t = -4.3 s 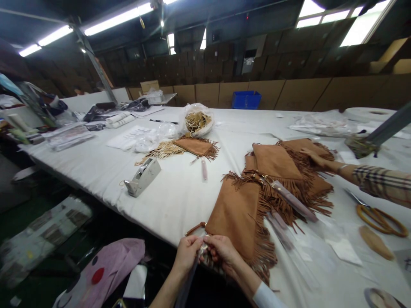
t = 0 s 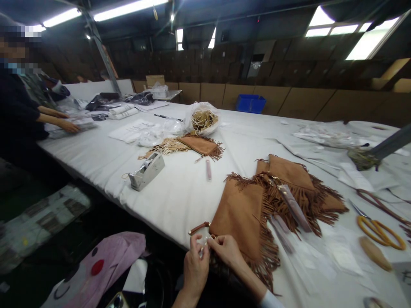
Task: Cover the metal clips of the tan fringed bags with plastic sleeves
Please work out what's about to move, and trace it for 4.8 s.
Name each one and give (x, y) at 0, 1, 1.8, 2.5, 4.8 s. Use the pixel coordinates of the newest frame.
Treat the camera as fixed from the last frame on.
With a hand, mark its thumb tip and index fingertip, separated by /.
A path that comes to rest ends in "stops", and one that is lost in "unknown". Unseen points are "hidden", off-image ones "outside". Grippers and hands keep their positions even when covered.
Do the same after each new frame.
left hand: (205, 244)/(205, 235) (213, 239)/(213, 239) (213, 237)/(211, 239) (211, 248)/(215, 254) unknown
right hand: (209, 237)/(215, 251) (216, 242)/(219, 234) (216, 243)/(221, 226) (209, 223)/(213, 212) outside

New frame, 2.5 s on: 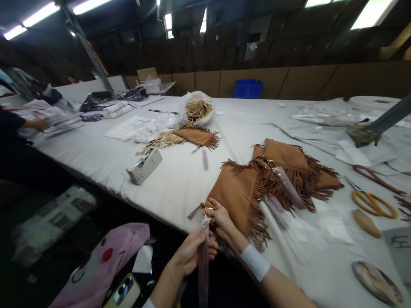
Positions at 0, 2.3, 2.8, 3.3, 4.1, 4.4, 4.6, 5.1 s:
tan fringed bag with wrist strap: (234, 198) hidden hidden hidden (240, 204) (239, 202) (236, 199) (236, 200)
small clear plastic sleeve: hidden hidden hidden (351, 232) (229, 221) (235, 220) (239, 217) (241, 214)
right hand: (206, 208)/(210, 198) (385, 285)/(385, 290) (351, 236)/(354, 241) (376, 230)/(370, 232) (234, 221)/(229, 224) (235, 222)/(235, 228) (238, 217)/(238, 224) (242, 214)/(241, 220)

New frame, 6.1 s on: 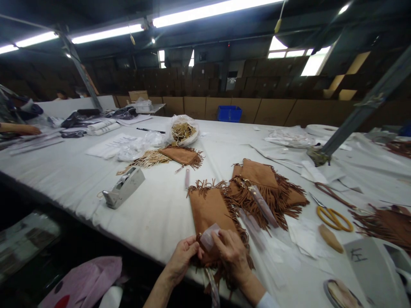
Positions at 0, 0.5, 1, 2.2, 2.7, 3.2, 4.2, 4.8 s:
small clear plastic sleeve: (210, 237) (210, 238) (216, 236) (212, 234) (204, 242) (186, 282) (189, 276) (184, 275)
left hand: (201, 242)/(206, 245) (201, 242)/(200, 254) (201, 243)/(201, 246) (203, 244)/(204, 249) (203, 255)/(197, 246) (190, 267)/(191, 281) (193, 255)/(189, 272) (191, 254)/(186, 259)
right hand: (219, 239)/(211, 234) (208, 243)/(206, 251) (214, 235)/(214, 242) (210, 233)/(209, 245) (201, 250)/(199, 251) (204, 273)/(192, 253) (207, 262)/(202, 249) (187, 256)/(194, 273)

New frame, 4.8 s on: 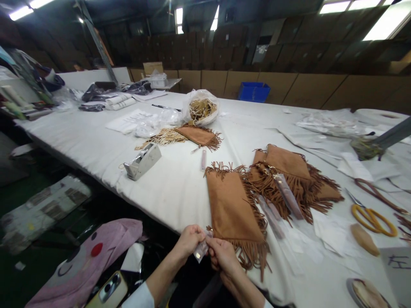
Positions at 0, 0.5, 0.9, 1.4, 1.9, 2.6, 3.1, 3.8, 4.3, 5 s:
small clear plastic sleeve: (202, 249) (201, 245) (201, 246) (199, 244) (199, 239) (199, 240) (198, 239) (199, 241) (201, 238) (203, 229)
left hand: (209, 232)/(204, 236) (206, 231)/(200, 238) (207, 234)/(200, 237) (203, 229)/(204, 240) (206, 233)/(199, 238) (210, 232)/(205, 238) (206, 232)/(203, 239) (210, 228)/(208, 234) (213, 227)/(209, 234) (211, 225)/(202, 220)
right hand: (206, 234)/(211, 250) (207, 235)/(210, 251) (206, 231)/(210, 241) (202, 225)/(209, 242) (207, 225)/(210, 241) (211, 225)/(208, 236) (215, 234)/(209, 226) (217, 234)/(212, 222) (215, 235)/(211, 232) (210, 231)/(207, 228)

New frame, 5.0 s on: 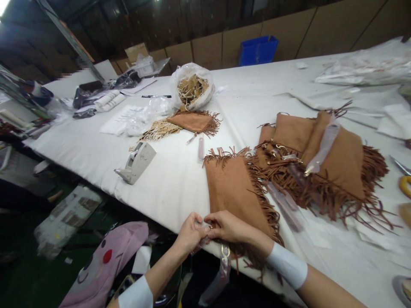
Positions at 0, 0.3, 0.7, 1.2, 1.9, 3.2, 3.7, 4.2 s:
left hand: (211, 227)/(202, 221) (212, 229)/(203, 219) (214, 228)/(203, 219) (214, 234)/(209, 238) (210, 232)/(201, 239) (209, 230)/(204, 237) (208, 227)/(206, 231) (209, 226)/(206, 230)
right hand: (210, 234)/(207, 231) (213, 237)/(211, 235) (212, 235)/(212, 234) (212, 234)/(212, 234) (214, 227)/(212, 230) (214, 232)/(205, 223) (218, 237)/(207, 224) (212, 233)/(206, 230)

